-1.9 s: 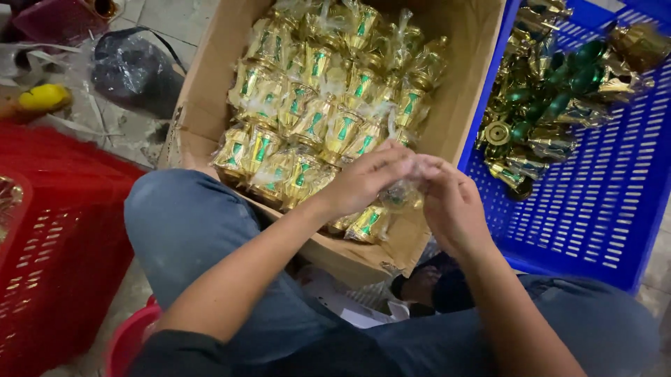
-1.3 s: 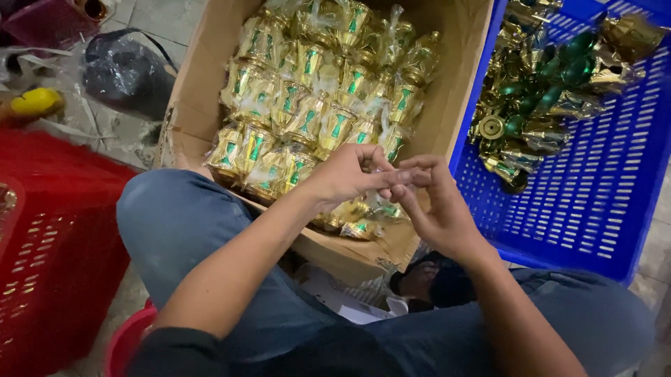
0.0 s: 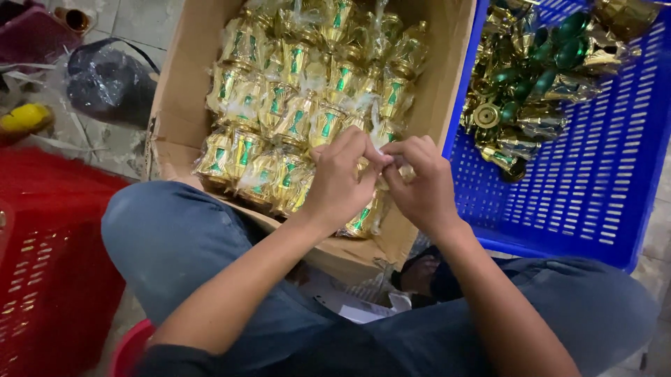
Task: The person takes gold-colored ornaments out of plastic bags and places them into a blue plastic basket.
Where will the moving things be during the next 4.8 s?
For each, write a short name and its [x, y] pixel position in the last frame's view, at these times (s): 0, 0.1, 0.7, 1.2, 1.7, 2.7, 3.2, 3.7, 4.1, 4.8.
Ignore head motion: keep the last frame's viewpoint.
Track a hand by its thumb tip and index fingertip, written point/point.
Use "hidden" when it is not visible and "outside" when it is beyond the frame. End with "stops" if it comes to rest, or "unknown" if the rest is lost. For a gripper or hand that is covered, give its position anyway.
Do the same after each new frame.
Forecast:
gold and green trophy cup in clear wrap: hidden hidden [387, 172] [387, 175] [387, 143] [417, 158] [393, 181] [276, 12] [279, 22] [280, 43]
left hand: [384, 160]/[384, 164] [381, 160]/[380, 162] [390, 151]/[385, 97] [393, 158]/[391, 117] [356, 116]/[357, 95] [380, 160]/[391, 144] [394, 203]/[386, 159] [280, 33]/[255, 23] [276, 32]/[249, 24] [216, 55]/[212, 22]
right hand: [386, 156]/[378, 153] [387, 152]/[379, 152] [400, 163]/[412, 127] [393, 170]/[404, 163] [422, 151]/[428, 160] [446, 142]/[418, 146] [387, 199]/[402, 157] [440, 178]/[447, 153] [450, 178]/[456, 160] [457, 179]/[461, 157]

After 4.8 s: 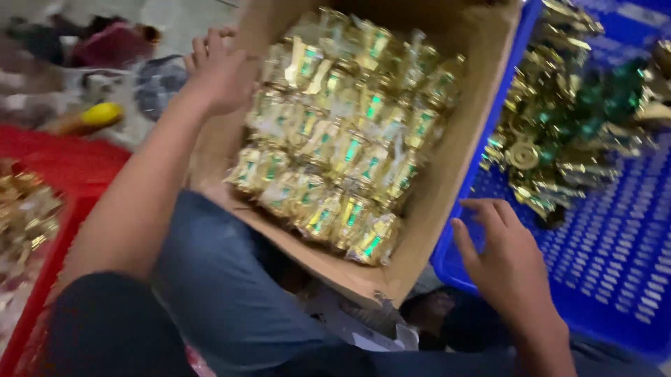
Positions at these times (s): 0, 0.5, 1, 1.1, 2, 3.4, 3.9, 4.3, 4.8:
clear plastic bag: hidden [198, 355] [203, 363] [204, 359] [92, 366] [401, 216] [391, 209] [403, 209] [423, 248]
left hand: [250, 85]/[250, 57] [166, 375]/[169, 373] [203, 371]/[167, 368] [197, 366]/[172, 360] outside/[63, 350] [366, 214]/[364, 220] [340, 198]/[380, 182] [370, 235]/[411, 217] [391, 279]/[410, 288]
right hand: [455, 229]/[463, 208] [384, 267]/[377, 243] [388, 236]/[389, 224] [385, 238]/[384, 227] [374, 274]/[366, 254] [421, 238]/[425, 224] [418, 243]/[420, 236] [413, 242]/[402, 233] [398, 231]/[395, 191]

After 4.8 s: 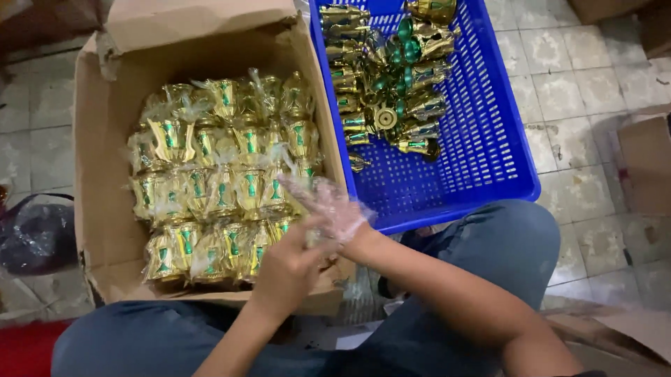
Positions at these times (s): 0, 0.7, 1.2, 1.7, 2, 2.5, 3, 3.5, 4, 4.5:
clear plastic bag: [330, 213] [247, 197] [265, 202] [266, 204] [263, 206] [263, 196] [251, 175] [329, 206] [289, 152] [276, 153]
gold and green trophy cup: hidden hidden hidden [384, 129] [385, 130] [388, 147] [384, 130] [302, 203] [297, 209] [305, 220]
round gold trophy lid: [385, 118] [385, 118] [385, 118] [386, 113] [386, 113] [379, 117] [366, 126] [327, 152] [376, 243] [360, 255]
left hand: [311, 248]/[328, 245] [233, 222]/[215, 191] [253, 222]/[235, 199] [252, 222]/[234, 201] [251, 224]/[233, 206] [255, 219]/[235, 197] [296, 221]/[270, 195] [324, 223]/[309, 210] [316, 226]/[297, 190] [307, 238]/[299, 200]
right hand: [313, 214]/[286, 183] [390, 124]/[390, 125] [357, 145]/[362, 144] [375, 128]/[371, 134] [380, 140]/[393, 117] [390, 127]/[392, 124] [378, 94]/[375, 98] [342, 160]/[337, 158] [350, 216]/[312, 194] [333, 249]/[341, 244]

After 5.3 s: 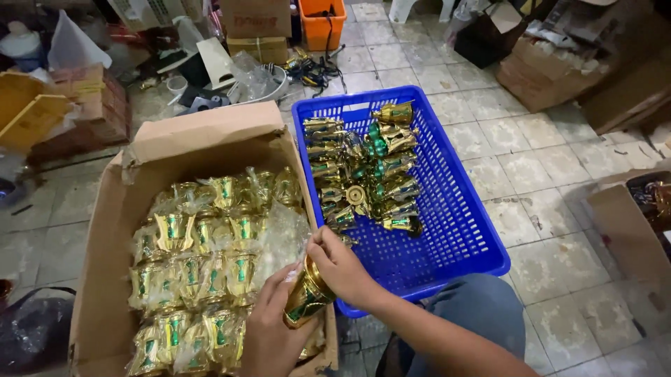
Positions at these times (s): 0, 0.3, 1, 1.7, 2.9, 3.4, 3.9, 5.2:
clear plastic bag: [283, 239] [278, 235] [241, 262] [270, 244] [313, 261] [319, 297] [293, 277] [278, 254]
gold and green trophy cup: [308, 293] [298, 290] [311, 276] [330, 221] [281, 271] [279, 311] [284, 294] [291, 290]
round gold trophy lid: [320, 272] [305, 271] [318, 245] [354, 202] hidden hidden hidden hidden
left hand: [315, 320]/[302, 277] [313, 309]/[290, 266] [235, 276]/[227, 257] [256, 266]/[240, 228] [337, 330]/[375, 281] [296, 356]/[296, 270] [281, 300]/[270, 286] [221, 251]/[244, 228]
right hand: [311, 247]/[310, 251] [314, 254]/[298, 262] [311, 272]/[298, 233] [327, 221]/[343, 206] [298, 286]/[275, 260] [287, 341]/[268, 296] [324, 282]/[311, 281] [320, 217]/[286, 208]

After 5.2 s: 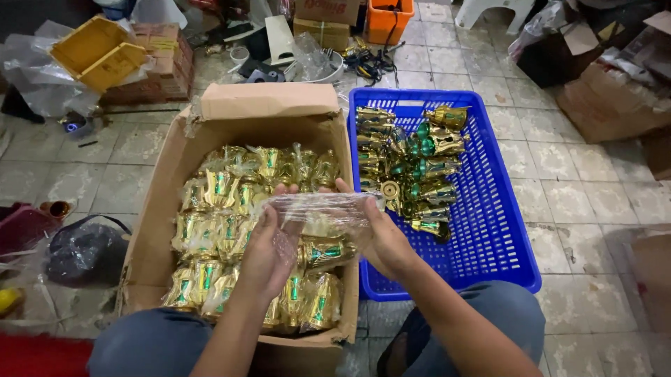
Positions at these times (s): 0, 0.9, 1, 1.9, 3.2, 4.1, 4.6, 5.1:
clear plastic bag: [320, 218] [324, 238] [320, 243] [336, 240] [330, 240] [319, 240] [325, 238] [334, 272]
gold and green trophy cup: [326, 252] [327, 263] [325, 266] hidden [329, 250] [320, 251] [328, 244] [337, 282]
left hand: [270, 206]/[291, 190] [318, 228]/[331, 207] [324, 236]/[328, 206] [347, 248]/[332, 258] [328, 235]/[317, 238] [296, 229]/[289, 242] [289, 231]/[281, 237] [326, 246]/[327, 259]
right hand: [367, 190]/[333, 179] [330, 247]/[310, 239] [329, 254]/[314, 250] [341, 221]/[337, 227] [338, 239]/[322, 247] [342, 241]/[345, 252] [351, 254]/[347, 248] [348, 312]/[350, 245]

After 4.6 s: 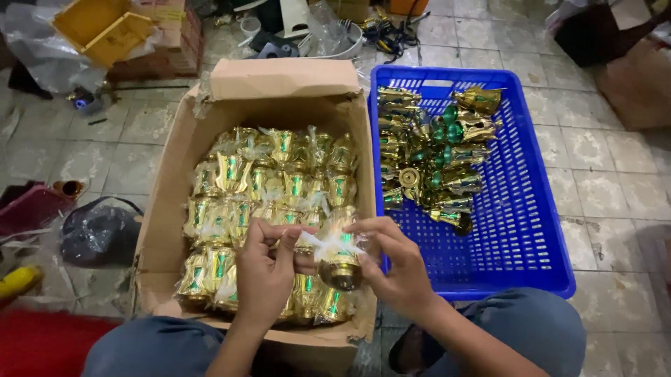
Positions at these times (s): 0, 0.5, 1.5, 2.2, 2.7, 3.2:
clear plastic bag: [338, 247] [346, 283] [295, 257] [230, 187] [227, 182] [210, 189]
gold and green trophy cup: [341, 254] [349, 295] [291, 269] [232, 189] [229, 183] [211, 191]
round gold trophy lid: hidden [367, 284] [337, 257] hidden hidden hidden
left hand: [297, 232]/[288, 237] [336, 245]/[336, 259] [345, 268]/[331, 227] [301, 250]/[259, 209] [267, 239]/[250, 211] [286, 246]/[276, 213]
right hand: [363, 259]/[360, 253] [357, 319]/[363, 248] [338, 294]/[342, 245] [255, 186]/[267, 168] [242, 188]/[257, 153] [474, 205]/[464, 183]

